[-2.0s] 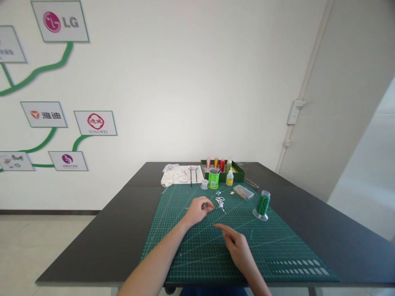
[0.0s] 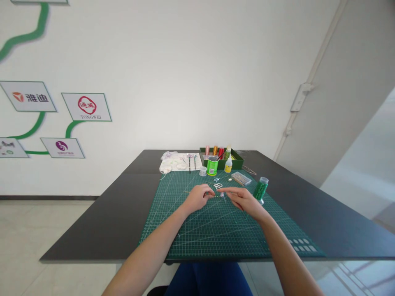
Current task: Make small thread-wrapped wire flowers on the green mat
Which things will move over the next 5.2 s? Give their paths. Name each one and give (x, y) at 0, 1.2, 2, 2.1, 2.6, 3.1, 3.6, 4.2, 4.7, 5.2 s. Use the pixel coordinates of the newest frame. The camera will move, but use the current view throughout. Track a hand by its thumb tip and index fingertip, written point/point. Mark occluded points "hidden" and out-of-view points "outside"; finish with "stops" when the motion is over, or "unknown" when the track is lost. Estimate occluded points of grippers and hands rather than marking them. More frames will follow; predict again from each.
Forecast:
thread-wrapped wire flower with pale petals: (219, 196) (216, 187) (218, 189) (218, 188) (219, 189) (219, 190) (219, 191) stops
right hand: (226, 192)/(218, 192) (231, 206)/(222, 207) (232, 210)/(223, 210) (232, 210)/(223, 210) (232, 210)/(223, 210) (231, 210)/(223, 211) (231, 211)/(222, 211) (230, 214)/(222, 213) stops

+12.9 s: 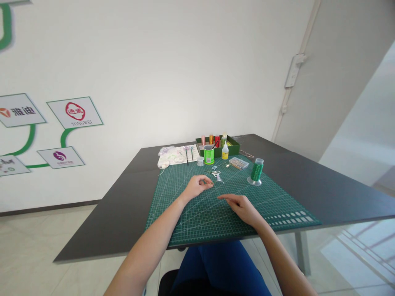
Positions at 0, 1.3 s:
right hand: (227, 199)/(217, 199) (223, 178)/(216, 179)

